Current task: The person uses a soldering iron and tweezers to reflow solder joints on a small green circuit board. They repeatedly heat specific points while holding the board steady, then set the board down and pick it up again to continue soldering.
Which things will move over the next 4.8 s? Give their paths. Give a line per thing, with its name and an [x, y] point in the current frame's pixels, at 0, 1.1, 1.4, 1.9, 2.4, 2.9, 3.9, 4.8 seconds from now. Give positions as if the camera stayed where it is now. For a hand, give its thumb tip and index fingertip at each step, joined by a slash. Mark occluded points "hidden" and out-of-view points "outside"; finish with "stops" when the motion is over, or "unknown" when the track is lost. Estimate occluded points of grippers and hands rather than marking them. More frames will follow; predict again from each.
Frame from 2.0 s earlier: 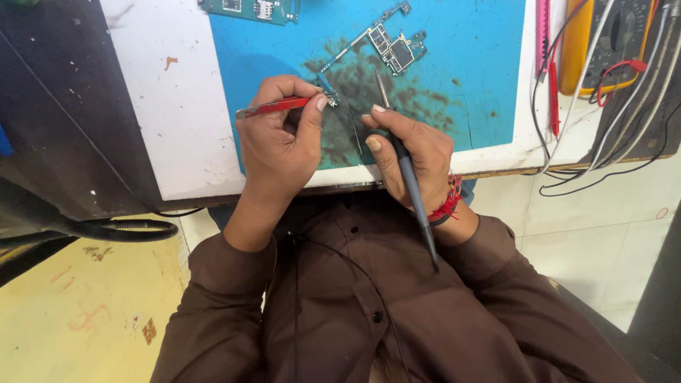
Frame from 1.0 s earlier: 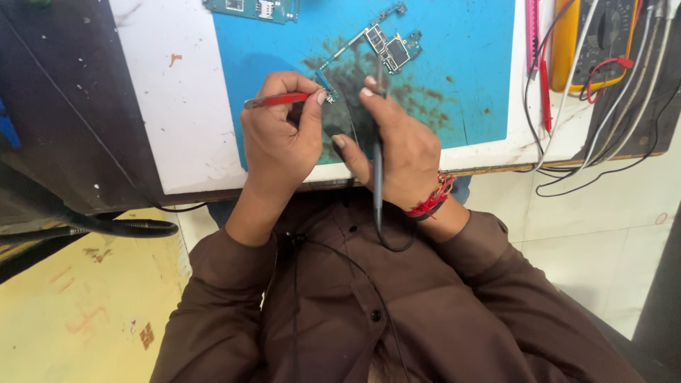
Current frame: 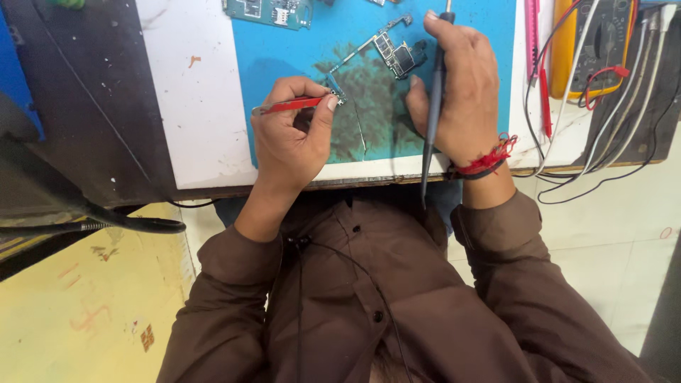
red tweezers: [296, 103] [302, 107] [301, 107] [286, 106] [278, 108] [278, 109] [309, 111] [317, 106]
gray soldering iron: [435, 101] [404, 123] [401, 134] [393, 135] [366, 146] [360, 142] [432, 146] [424, 153]
small L-shaped green circuit board: [393, 55] [380, 85] [377, 98] [358, 103] [349, 95] [344, 91] [350, 86] [348, 78]
left hand: [333, 96]/[320, 92] [340, 101]/[328, 97] [337, 100]/[325, 95] [327, 98]/[314, 90] [318, 95]/[301, 90] [316, 95]/[300, 90] [341, 100]/[335, 87] [346, 94]/[344, 85]
right hand: [421, 80]/[433, 28] [363, 117]/[408, 63] [358, 132]/[403, 83] [382, 126]/[388, 96] [351, 118]/[357, 106] [346, 119]/[347, 105] [404, 119]/[408, 97] [387, 125]/[398, 116]

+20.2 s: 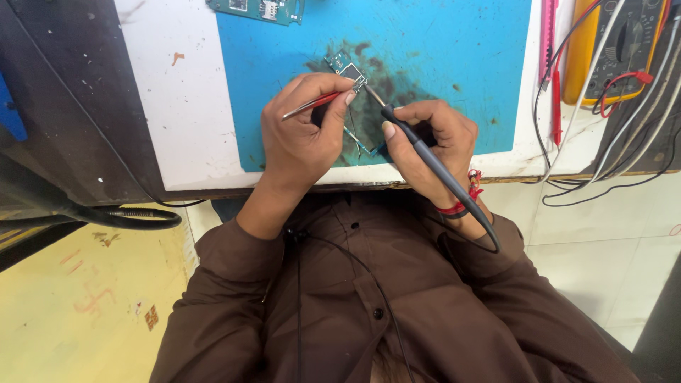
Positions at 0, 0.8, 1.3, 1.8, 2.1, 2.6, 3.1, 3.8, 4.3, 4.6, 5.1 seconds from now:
gray soldering iron: [428, 155] [425, 159] [424, 158] [428, 156] [429, 155] [430, 153] [429, 154] [427, 157] [425, 158] [425, 159] [408, 150]
right hand: [390, 124]/[400, 114] [389, 128]/[399, 117] [389, 130]/[399, 118] [391, 126]/[400, 116] [391, 125]/[402, 114] [394, 122]/[404, 113] [393, 124]/[403, 114] [391, 127]/[400, 116] [390, 128]/[399, 117] [390, 128]/[399, 116] [375, 146]/[399, 96]

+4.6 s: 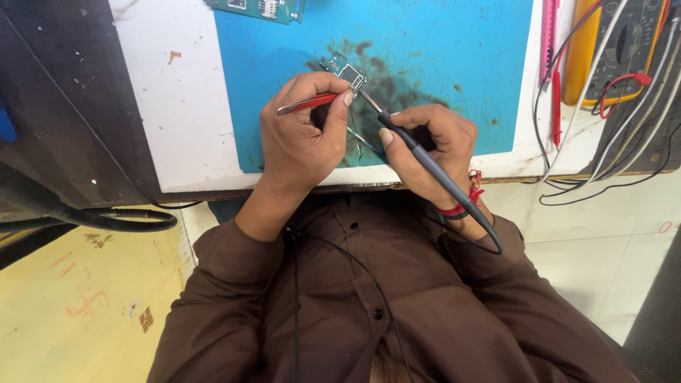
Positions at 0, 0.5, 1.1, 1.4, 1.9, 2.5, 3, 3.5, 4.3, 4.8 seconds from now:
red tweezers: [313, 102] [307, 98] [275, 106] [260, 114] [295, 112] [314, 109] stops
gray soldering iron: [425, 160] [408, 151] [386, 172] [372, 172] [426, 158] [415, 164] stops
left hand: [345, 93]/[341, 88] [344, 88]/[338, 83] [314, 96]/[303, 88] [293, 102]/[282, 96] [330, 103]/[324, 93] [343, 98]/[340, 88] stops
right hand: [390, 129]/[399, 117] [375, 147]/[399, 97] [361, 154]/[363, 125] [358, 153]/[347, 130] [403, 129]/[418, 101] [380, 132]/[394, 123] stops

